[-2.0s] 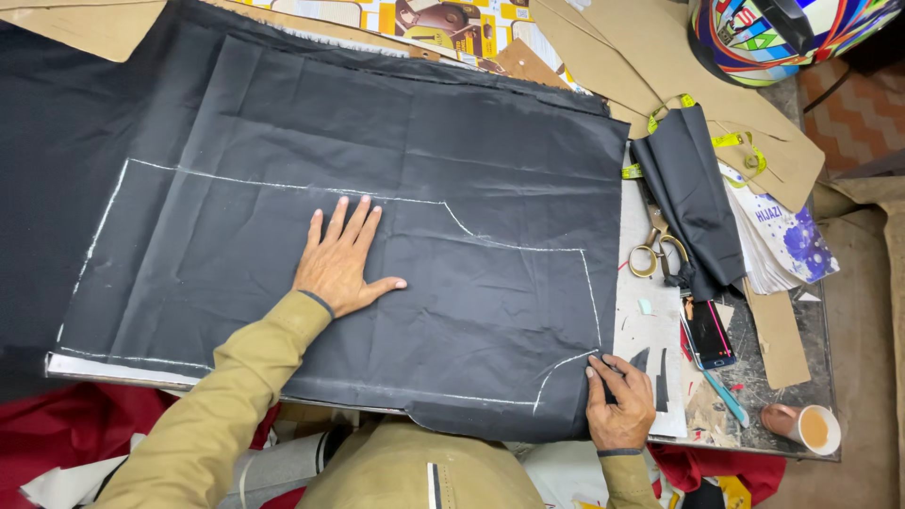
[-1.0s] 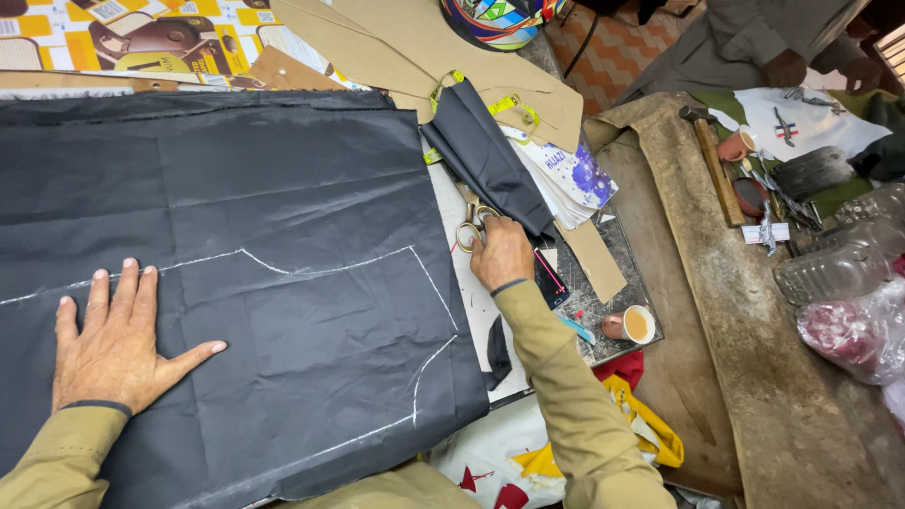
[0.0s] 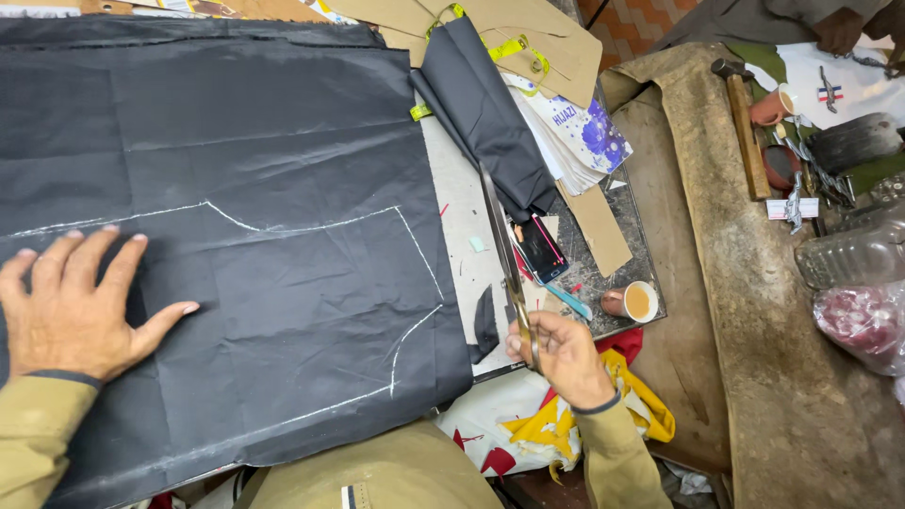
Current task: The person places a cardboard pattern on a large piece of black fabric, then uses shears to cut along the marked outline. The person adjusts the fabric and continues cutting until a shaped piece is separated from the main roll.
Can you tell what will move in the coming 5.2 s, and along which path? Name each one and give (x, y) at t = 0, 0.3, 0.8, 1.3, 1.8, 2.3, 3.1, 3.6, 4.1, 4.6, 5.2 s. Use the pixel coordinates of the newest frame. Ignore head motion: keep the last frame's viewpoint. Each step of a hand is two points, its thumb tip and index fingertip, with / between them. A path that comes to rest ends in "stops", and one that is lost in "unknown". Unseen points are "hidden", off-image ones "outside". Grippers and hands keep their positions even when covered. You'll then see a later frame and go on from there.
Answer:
large brass-handled tailor shears: (512, 280) (524, 339) (517, 357) (519, 349) (533, 323) (528, 312) (546, 289) (563, 279) (572, 266) (569, 258) (583, 224)
large black fabric with chalk outline: (141, 233) (141, 233) (139, 227) (128, 212) (122, 192) (115, 183) (141, 170) (141, 170) (171, 149) (161, 140) (178, 124)
left hand: (201, 298)/(140, 237) (443, 358)/(417, 347) (443, 347)/(424, 344) (424, 333)/(411, 341) (425, 321)/(410, 333) (415, 312)/(406, 322) (189, 256)/(28, 217) (204, 249)/(50, 211) (485, 286)/(459, 278) (457, 273)/(448, 274) (465, 255)/(456, 261)
right hand: (513, 344)/(511, 334) (517, 396)/(525, 390) (514, 411)/(518, 409) (535, 409)/(537, 411) (563, 376)/(571, 388) (558, 364)/(561, 378) (571, 342)/(580, 360) (580, 337)/(588, 351) (590, 328)/(599, 343) (591, 321)/(600, 335) (607, 279)/(626, 289)

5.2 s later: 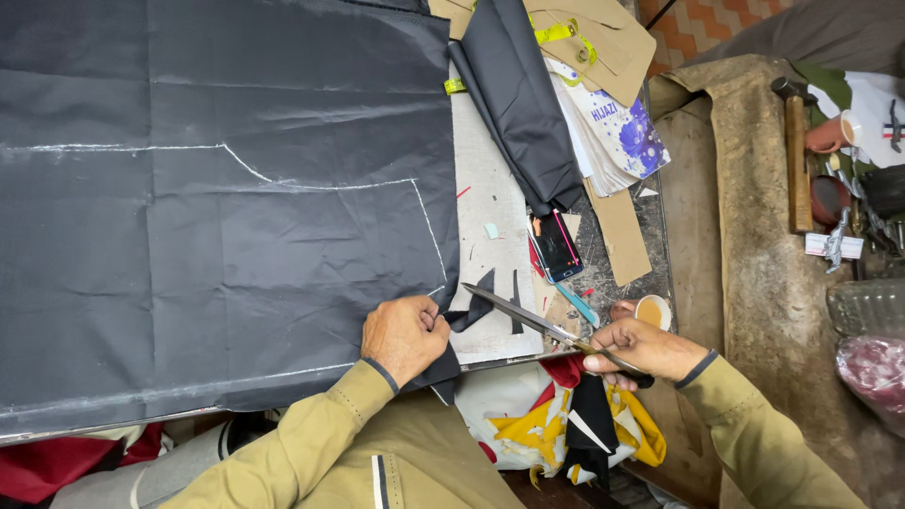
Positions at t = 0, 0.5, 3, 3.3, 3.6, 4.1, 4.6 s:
large brass-handled tailor shears: (556, 332) (551, 321) hidden (569, 317) (569, 321) (562, 316) (554, 301)
large black fabric with chalk outline: (156, 173) (140, 179) (165, 234) (165, 234) (165, 234) (185, 230) (190, 224)
left hand: (442, 319)/(433, 323) (436, 329)/(422, 327) outside unknown
right hand: (587, 362)/(606, 374) (584, 346)/(602, 356) unknown

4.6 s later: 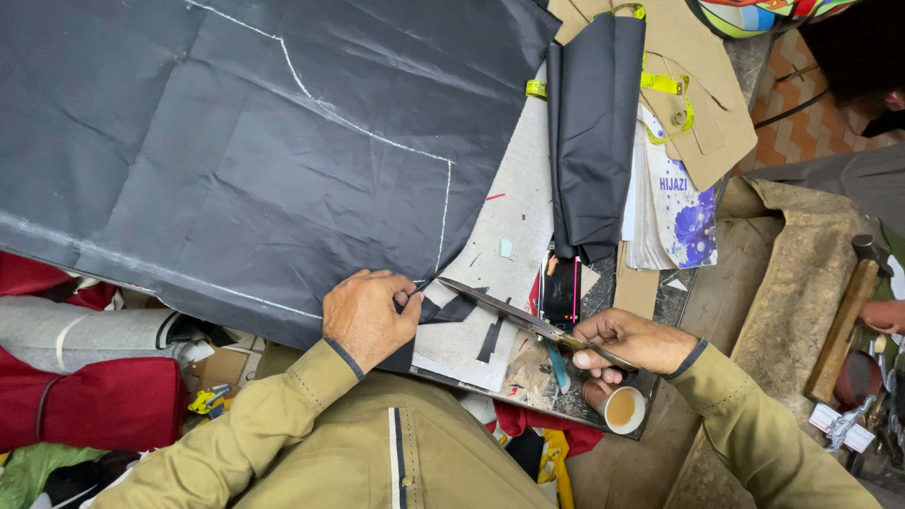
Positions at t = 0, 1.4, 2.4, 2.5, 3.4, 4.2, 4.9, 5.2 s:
large brass-handled tailor shears: (537, 327) (557, 292) (558, 284) (558, 284) (564, 275) (560, 273) (553, 272) (549, 268)
large black fabric with chalk outline: (205, 57) (246, 85) (258, 88) (260, 89) (273, 91) (292, 96) (301, 93) (307, 93)
left hand: (416, 297)/(410, 297) (452, 312)/(446, 301) (399, 283)/(402, 242) (396, 279)/(403, 241) (402, 276)/(418, 245) (415, 279)/(429, 247) (420, 278)/(435, 250) (421, 278)/(438, 251)
right hand: (576, 361)/(584, 369) (586, 325)/(611, 312) (592, 317)/(619, 299) (591, 316)/(614, 300) (600, 305)/(605, 294) (596, 297)/(610, 288) (591, 294)/(610, 280) (588, 289)/(605, 276)

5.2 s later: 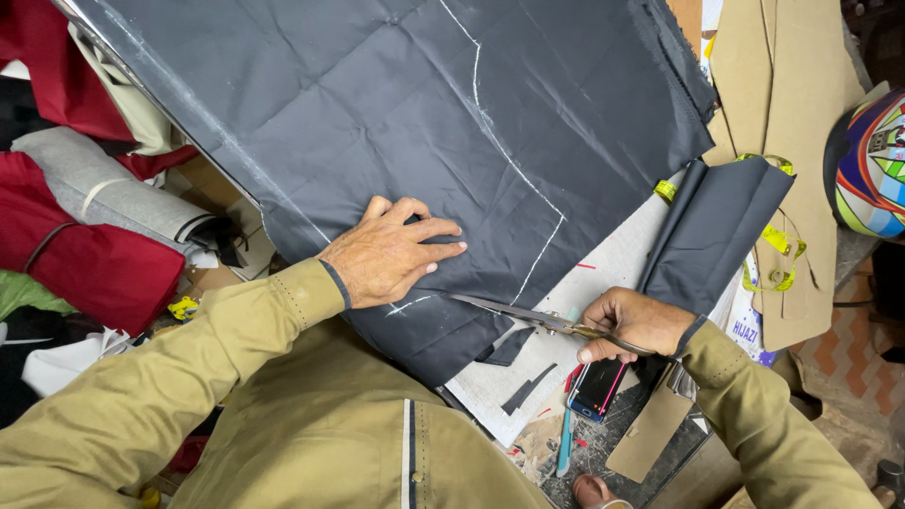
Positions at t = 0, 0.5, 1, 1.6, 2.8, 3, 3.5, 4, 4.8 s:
large brass-handled tailor shears: (552, 322) (552, 324) (562, 320) (556, 321) (537, 325) (534, 327) (535, 327) (548, 336) (616, 402)
large black fabric with chalk outline: (410, 45) (421, 54) (441, 77) (449, 91) (455, 109) (455, 113) (453, 109) (464, 115) (472, 103)
left hand: (429, 269)/(457, 252) (443, 277)/(469, 262) (467, 295)/(489, 279) (472, 309)/(493, 294) (475, 320)/(495, 305) (474, 322)/(493, 307) (479, 324)/(498, 307) (488, 330)/(507, 313) (513, 326)/(537, 300)
right hand: (581, 360)/(603, 356) (584, 361)/(608, 354) (594, 356)/(611, 342) (593, 358)/(614, 334) (582, 357)/(594, 332) (579, 357)/(592, 330) (581, 356)/(601, 325) (591, 364)/(614, 330) (652, 470)/(675, 432)

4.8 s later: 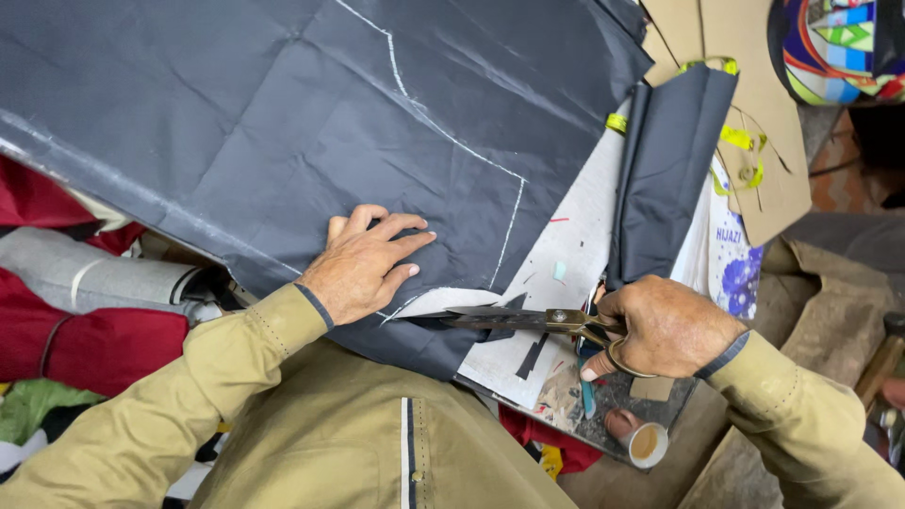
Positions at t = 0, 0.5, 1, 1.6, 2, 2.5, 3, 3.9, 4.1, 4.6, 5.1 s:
large brass-handled tailor shears: (537, 321) (543, 385) (486, 397) (469, 389) (469, 401) (475, 393) (486, 393) (498, 383) (494, 382) (476, 372) (462, 372)
large black fabric with chalk outline: (311, 49) (327, 28) stops
left hand: (413, 274)/(432, 239) (446, 295)/(459, 232) (448, 291)/(460, 237) (453, 299)/(464, 242) (449, 294)/(463, 242) (441, 295)/(462, 243) (447, 296)/(461, 241) (445, 313)/(453, 239) (445, 313)/(454, 238) (440, 298)/(454, 243) (443, 300)/(454, 246)
right hand: (581, 379)/(604, 334) (545, 441)/(568, 446) (481, 439)/(477, 460) (473, 426)/(466, 451) (478, 443)/(472, 470) (490, 428)/(483, 461) (505, 426)/(490, 462) (501, 418)/(486, 446) (490, 418)/(474, 443) (447, 406)/(459, 433) (428, 410)/(447, 442)

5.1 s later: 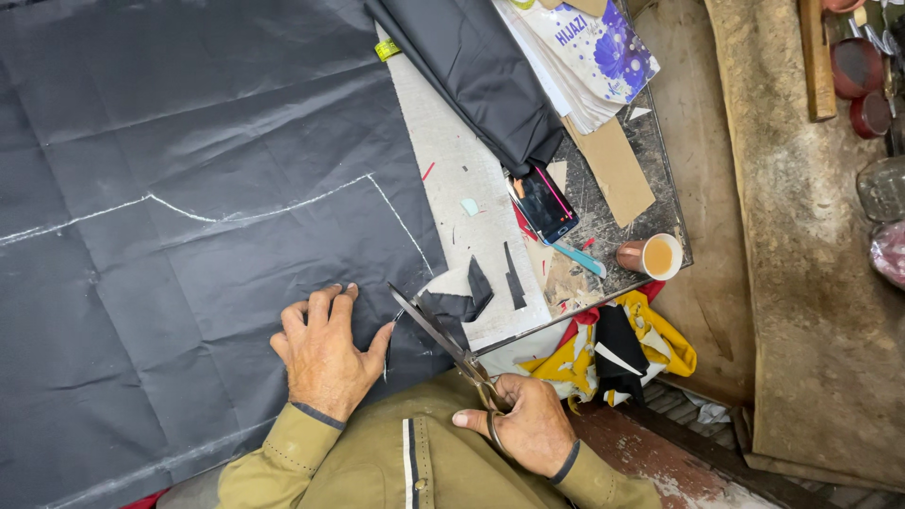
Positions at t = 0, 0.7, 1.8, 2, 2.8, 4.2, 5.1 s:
large brass-handled tailor shears: (461, 362) (471, 347) (459, 339) (459, 339) (437, 311) (417, 282) (398, 256)
left hand: (389, 332)/(352, 288) (383, 336)/(348, 292) (348, 268)/(300, 192) (347, 268)/(299, 191) (334, 263)/(287, 185) (319, 246)/(273, 169) (308, 238)/(261, 160)
right hand: (459, 418)/(498, 421) (474, 379)/(479, 398) (460, 378)/(471, 398) (460, 380)/(472, 399) (433, 355)/(450, 373) (410, 324)/(427, 343) (388, 295)/(409, 317)

